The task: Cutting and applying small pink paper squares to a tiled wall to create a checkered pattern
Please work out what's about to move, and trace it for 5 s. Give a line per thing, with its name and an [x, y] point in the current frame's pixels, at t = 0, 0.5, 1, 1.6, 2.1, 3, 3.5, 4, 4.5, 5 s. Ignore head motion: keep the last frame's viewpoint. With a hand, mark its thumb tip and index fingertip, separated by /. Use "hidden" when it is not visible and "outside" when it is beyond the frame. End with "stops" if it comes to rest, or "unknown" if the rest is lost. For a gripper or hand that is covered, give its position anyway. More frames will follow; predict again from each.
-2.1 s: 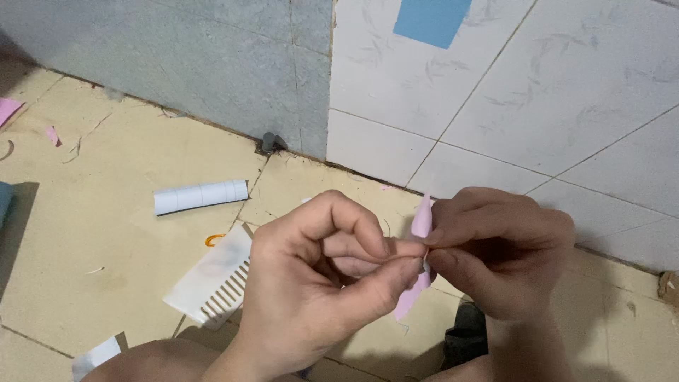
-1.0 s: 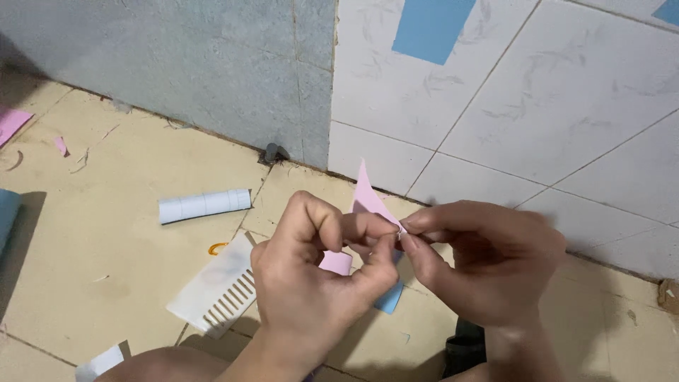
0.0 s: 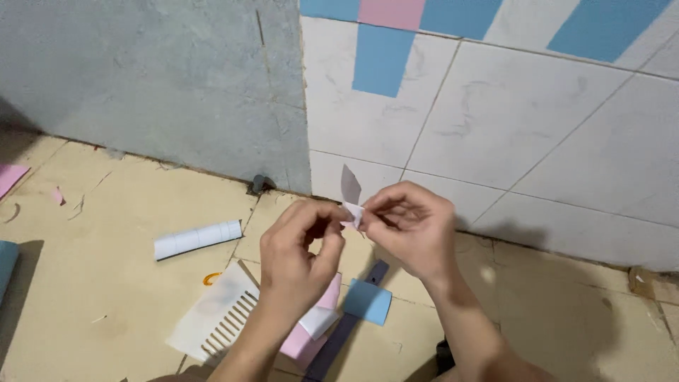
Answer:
pink adhesive paper square: [350, 196] [357, 200] [346, 214] [321, 208] [381, 250] [496, 274] [513, 126] [508, 105] [491, 166] [513, 194]
white backing paper: [354, 214] [366, 232] [372, 244] [395, 219] [441, 350] [441, 350] hidden hidden hidden hidden
left hand: [334, 230]/[345, 219] [352, 208]/[346, 220] [333, 225]/[333, 237] [265, 202]/[270, 204] [332, 256]/[316, 251] [460, 254]/[459, 248] [499, 112]/[484, 92] [494, 93]/[458, 79] [493, 173]/[443, 124] [488, 200]/[483, 198]
right hand: [369, 221]/[372, 209] [364, 209]/[355, 204] [376, 204]/[363, 199] [411, 202]/[405, 205] [379, 261]/[369, 233] [524, 259]/[522, 225] [535, 126]/[583, 89] [525, 102]/[561, 105] [514, 165]/[536, 156] [549, 191]/[549, 175]

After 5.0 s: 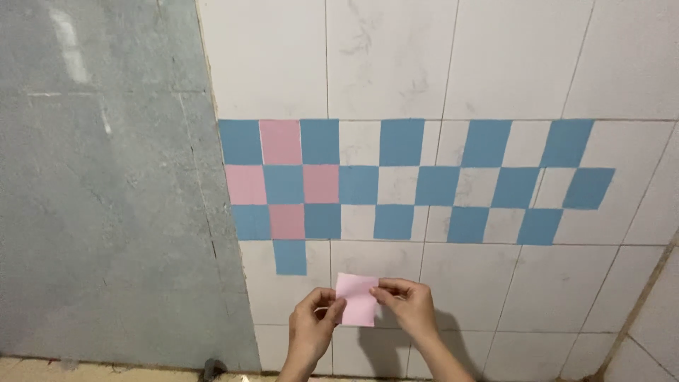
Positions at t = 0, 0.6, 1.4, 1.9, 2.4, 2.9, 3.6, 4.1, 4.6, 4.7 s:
pink adhesive paper square: [356, 299] [363, 160] [359, 152] [358, 151] [357, 152] [359, 151] [355, 267] stops
left hand: [341, 304]/[341, 304] [352, 170]/[327, 164] [344, 161]/[319, 158] [344, 160]/[320, 158] [348, 161]/[320, 158] [352, 163]/[322, 156] [343, 270]/[342, 272] [344, 264]/[342, 266] stops
right hand: [374, 294]/[375, 286] [380, 155]/[391, 134] [371, 148]/[390, 135] [371, 144]/[390, 132] [370, 146]/[390, 135] [369, 145]/[388, 134] [365, 263]/[382, 254] [367, 258]/[384, 253] stops

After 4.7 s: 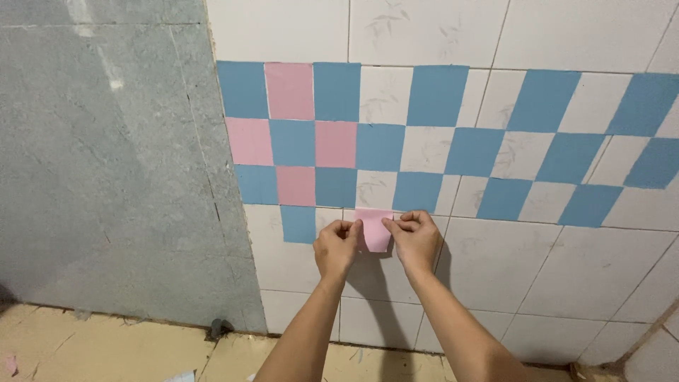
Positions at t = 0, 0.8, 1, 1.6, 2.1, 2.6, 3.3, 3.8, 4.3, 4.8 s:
pink adhesive paper square: [375, 230] [383, 169] [394, 130] [386, 89] [385, 91] [382, 92] [376, 87] [379, 89] [383, 93] [389, 93]
left hand: [359, 226]/[357, 232] [367, 177]/[362, 177] [374, 137]/[369, 137] [365, 96]/[366, 100] [366, 97]/[364, 102] [363, 96]/[363, 102] [371, 102]/[325, 74] [369, 107]/[342, 91] [360, 96]/[364, 53] [365, 82]/[366, 75]
right hand: [385, 224]/[404, 221] [404, 172]/[416, 152] [411, 137]/[436, 98] [402, 125]/[412, 113] [415, 89]/[429, 67] [396, 121]/[419, 100] [395, 95]/[403, 68] [402, 143]/[391, 118] [395, 169]/[386, 139] [379, 178]/[386, 158]

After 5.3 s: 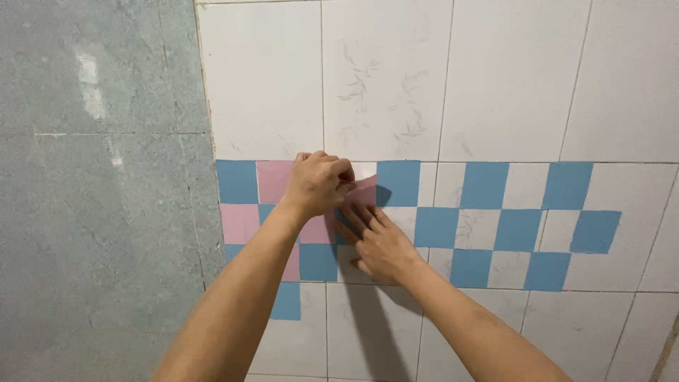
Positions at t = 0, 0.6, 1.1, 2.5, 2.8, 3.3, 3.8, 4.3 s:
left hand: [347, 186]/[346, 180] [347, 190]/[345, 185] [345, 174]/[343, 171] [347, 179]/[320, 127] [343, 178]/[332, 131] [351, 249]/[357, 194] [357, 231]/[348, 175] [315, 225]/[290, 171]
right hand: [358, 260]/[365, 241] [350, 267]/[357, 239] [355, 269]/[351, 240] [359, 214]/[364, 175] [359, 217]/[364, 179] [361, 255]/[364, 213] [355, 224]/[353, 178] [340, 221]/[346, 179]

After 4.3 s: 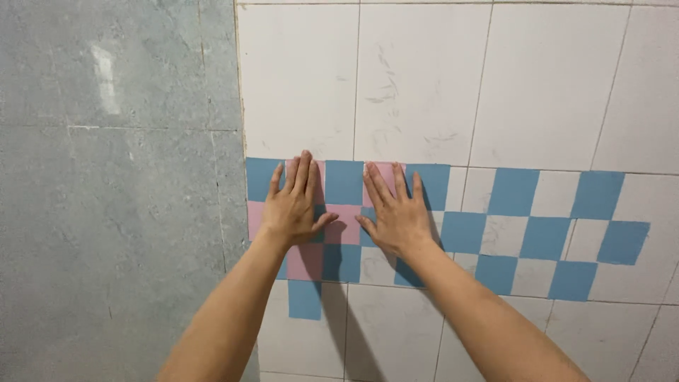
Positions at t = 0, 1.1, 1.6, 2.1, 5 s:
right hand: [359, 216]/[366, 175] [348, 250]/[369, 206] [367, 265]/[379, 223] [390, 241]/[389, 195] outside

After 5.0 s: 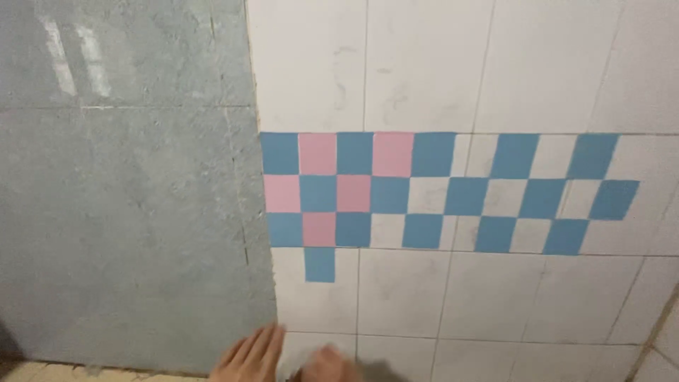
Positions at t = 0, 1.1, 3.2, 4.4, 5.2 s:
pink adhesive paper square: [393, 154] [393, 154] [393, 154] [402, 163] [416, 208]
left hand: [289, 362]/[283, 331] [390, 204]/[395, 187] [353, 366]/[364, 342] [388, 143]/[383, 137] [388, 204]/[393, 207]
right hand: [313, 357]/[313, 365] [427, 212]/[408, 186] [404, 149]/[409, 145] [415, 142]/[418, 138] [420, 209]/[424, 209]

